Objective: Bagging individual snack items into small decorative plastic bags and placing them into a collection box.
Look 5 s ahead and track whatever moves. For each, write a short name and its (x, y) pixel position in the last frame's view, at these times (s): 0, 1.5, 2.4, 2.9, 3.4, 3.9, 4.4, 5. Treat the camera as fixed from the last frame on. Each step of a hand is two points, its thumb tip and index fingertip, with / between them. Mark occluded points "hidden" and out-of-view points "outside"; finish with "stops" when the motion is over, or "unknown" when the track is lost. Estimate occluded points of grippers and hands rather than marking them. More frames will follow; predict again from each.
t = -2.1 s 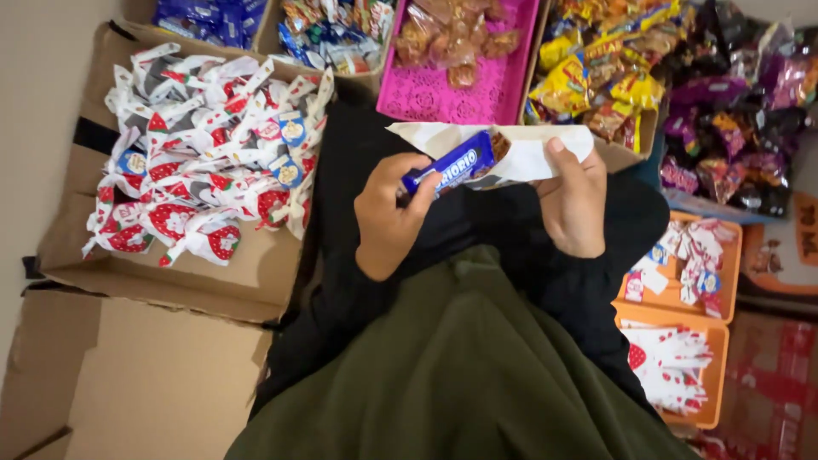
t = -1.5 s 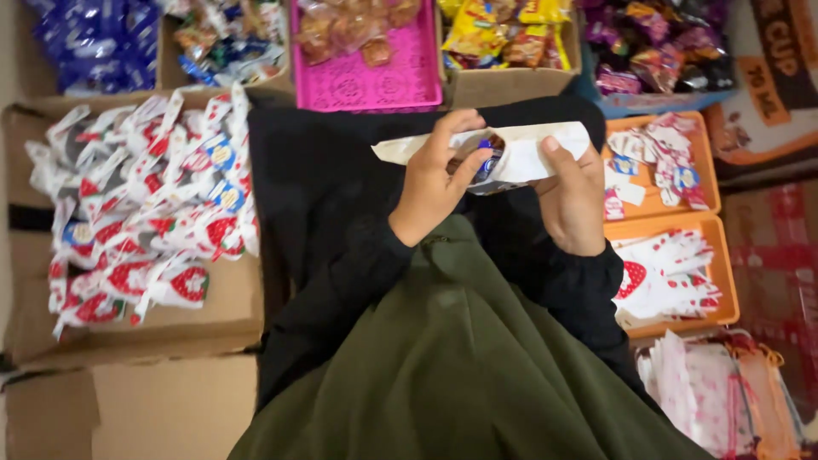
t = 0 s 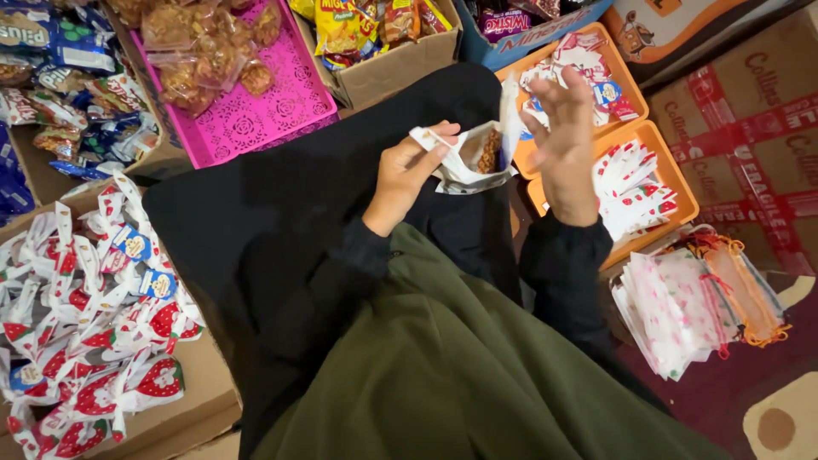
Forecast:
white penguin-print bag: (473, 161) (460, 180) (469, 185) (460, 186) (466, 180) (454, 174) (448, 173) (447, 169)
left hand: (444, 147)/(456, 142) (469, 147)/(468, 158) (452, 155)/(463, 121) (417, 126)/(422, 105) (444, 148)/(446, 116) (445, 141)/(439, 120) (439, 143)/(438, 123) (437, 137)/(435, 122)
right hand: (531, 160)/(564, 74) (488, 134)/(491, 134) (527, 135)/(523, 129) (528, 136)/(522, 129) (534, 132)/(530, 124) (552, 121)/(551, 116) (518, 140)/(522, 142) (522, 139)/(521, 140)

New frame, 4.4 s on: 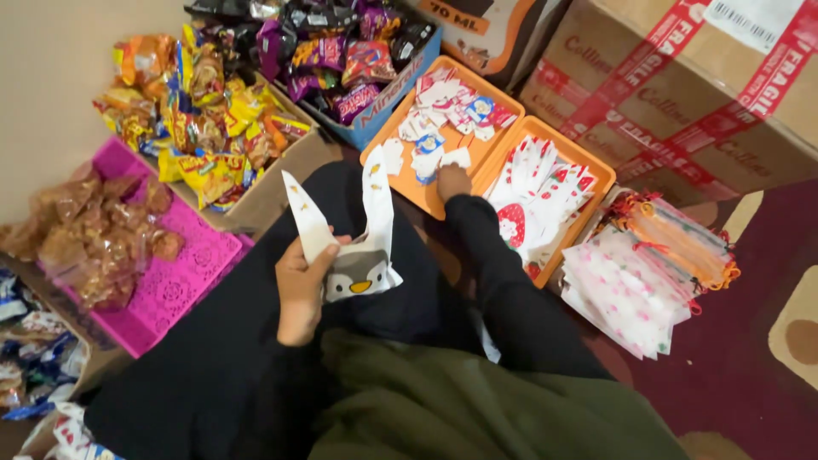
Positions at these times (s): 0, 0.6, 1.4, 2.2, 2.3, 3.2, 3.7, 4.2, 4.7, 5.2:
white penguin-print bag: (357, 267) (353, 266) (348, 263) (323, 274) (323, 273) (336, 252) (343, 251) (335, 259) (345, 281) (345, 284)
red and white gift tag: hidden hidden (455, 156) (422, 149) (409, 157) hidden hidden (408, 156) (393, 173) (382, 181)
left hand: (334, 246)/(327, 227) (328, 244)/(323, 230) (324, 243)/(316, 226) (306, 257)/(314, 245) (303, 256)/(313, 246) (313, 236)/(306, 221) (322, 235)/(317, 221) (314, 241)/(318, 232) (328, 265)/(339, 256) (334, 265)/(342, 256)
right hand: (439, 172)/(445, 172) (440, 172)/(442, 172) (457, 151)/(456, 149) (425, 135)/(428, 131) (432, 127)/(429, 123) (448, 174)/(449, 153) (445, 178)/(448, 179) (430, 139)/(429, 145) (404, 155)/(409, 162) (387, 169)/(392, 178)

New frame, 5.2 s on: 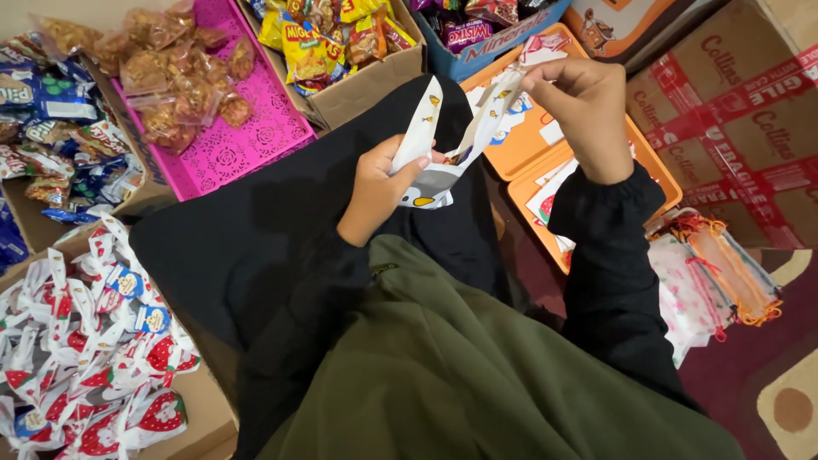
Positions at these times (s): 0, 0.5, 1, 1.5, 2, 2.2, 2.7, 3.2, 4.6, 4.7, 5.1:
white penguin-print bag: (432, 179) (446, 167) (461, 178) (455, 194) (460, 166) (471, 147) (454, 162) (442, 151) (466, 177) (469, 174) (449, 193)
red and white gift tag: (511, 87) (487, 114) (490, 124) (487, 133) (503, 118) (508, 112) (491, 127) hidden hidden hidden (476, 209)
left hand: (427, 158)/(435, 153) (439, 135)/(443, 122) (468, 126)/(467, 129) (482, 161)/(483, 134) (408, 168)/(396, 130) (445, 193)/(435, 151) (419, 133)/(431, 130) (405, 120)/(412, 114) (470, 167)/(468, 166) (465, 163)/(468, 156) (448, 138)/(470, 130)
right hand: (523, 76)/(522, 88) (505, 96)/(499, 95) (504, 108)/(521, 102) (504, 105)/(524, 105) (531, 82)/(543, 86) (532, 75)/(545, 82) (477, 142)/(502, 108) (509, 117)/(510, 116) (477, 124)/(472, 106) (486, 124)/(480, 107) (474, 168)/(455, 165)

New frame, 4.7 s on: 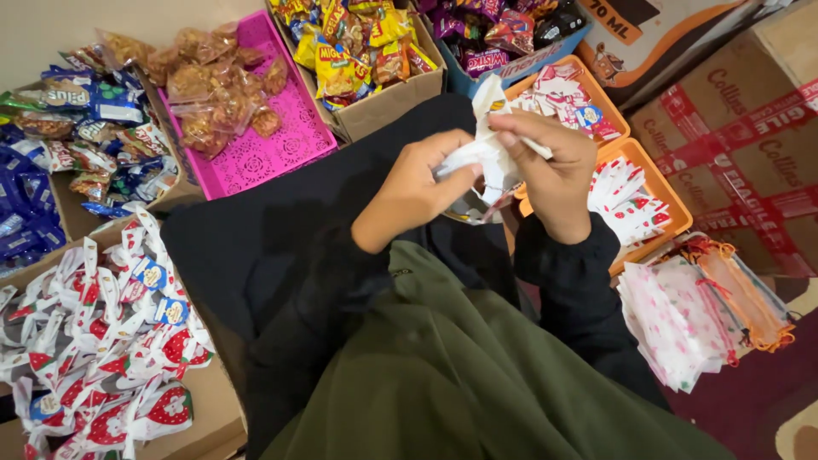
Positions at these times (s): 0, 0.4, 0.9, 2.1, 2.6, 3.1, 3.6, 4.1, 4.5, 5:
white penguin-print bag: (483, 174) (465, 184) (472, 165) (366, 158) (230, 259) (160, 386) (155, 390) (188, 395) stops
red and white gift tag: hidden (488, 207) hidden (389, 168) (252, 256) (170, 364) hidden hidden hidden hidden
left hand: (480, 168)/(482, 161) (465, 143)/(486, 137) (460, 131)/(474, 126) (378, 163)/(328, 113) (222, 246)/(175, 245) (162, 381)/(140, 404) (164, 397)/(118, 451) (173, 295)/(119, 332) (265, 207)/(255, 203) (254, 215)/(247, 205)
right hand: (500, 133)/(495, 117) (488, 167)/(471, 165) (512, 173)/(480, 145) (404, 159)/(419, 152) (314, 196)/(304, 168) (420, 116)/(431, 106) (421, 125)/(431, 112) (425, 130)/(435, 101) (534, 160)/(544, 148) (606, 227)/(615, 223)

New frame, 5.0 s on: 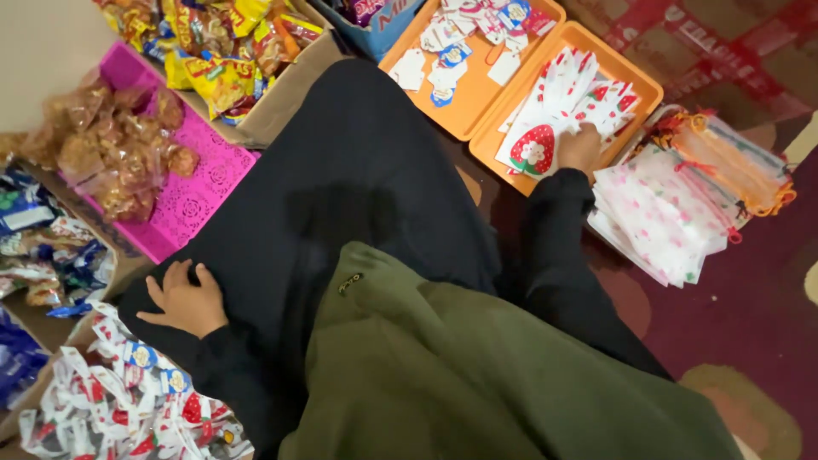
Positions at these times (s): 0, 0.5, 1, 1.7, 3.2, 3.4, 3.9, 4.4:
white strawberry-print bag: (542, 138) (545, 139) (471, 94) (291, 186) (193, 266) (90, 297) (42, 329) (85, 322)
left hand: (199, 269)/(188, 261) (200, 264)/(192, 257) (264, 213)/(255, 188) (282, 209)/(263, 203) (209, 255)/(198, 231) (131, 290)/(111, 258) (99, 322)/(41, 314) (118, 296)/(77, 289)
right hand: (570, 131)/(580, 123) (547, 131)/(552, 124) (498, 77)/(498, 83) (336, 176)/(326, 135) (257, 214)/(261, 208) (219, 206)/(218, 199) (176, 179)/(176, 162) (162, 155)/(167, 150)

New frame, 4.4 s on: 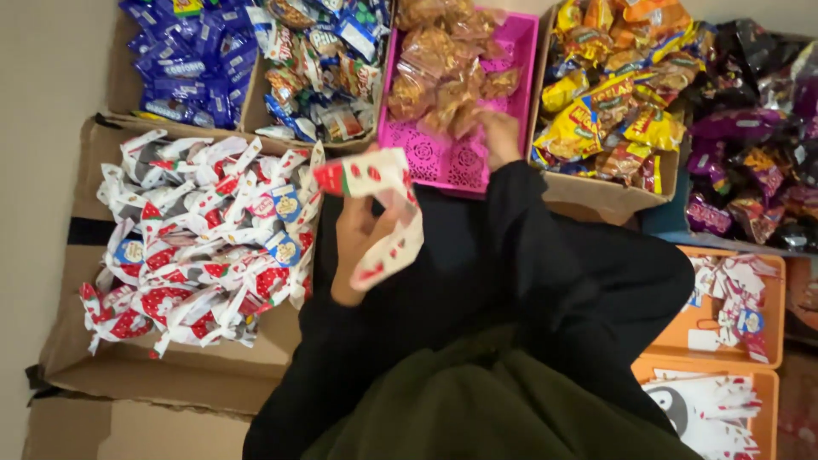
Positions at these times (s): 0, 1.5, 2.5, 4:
white strawberry-print bag: (383, 215) (477, 175) (524, 194) (476, 210)
clear pouch of brown crackers: (465, 120) hidden (517, 193) (481, 209)
left hand: (398, 207)/(382, 169) (483, 215)/(525, 193) (496, 208)/(556, 183) (473, 209)/(503, 184)
right hand: (473, 115)/(477, 115) (505, 209)/(509, 165) (506, 223)/(498, 214) (520, 178)/(510, 171)

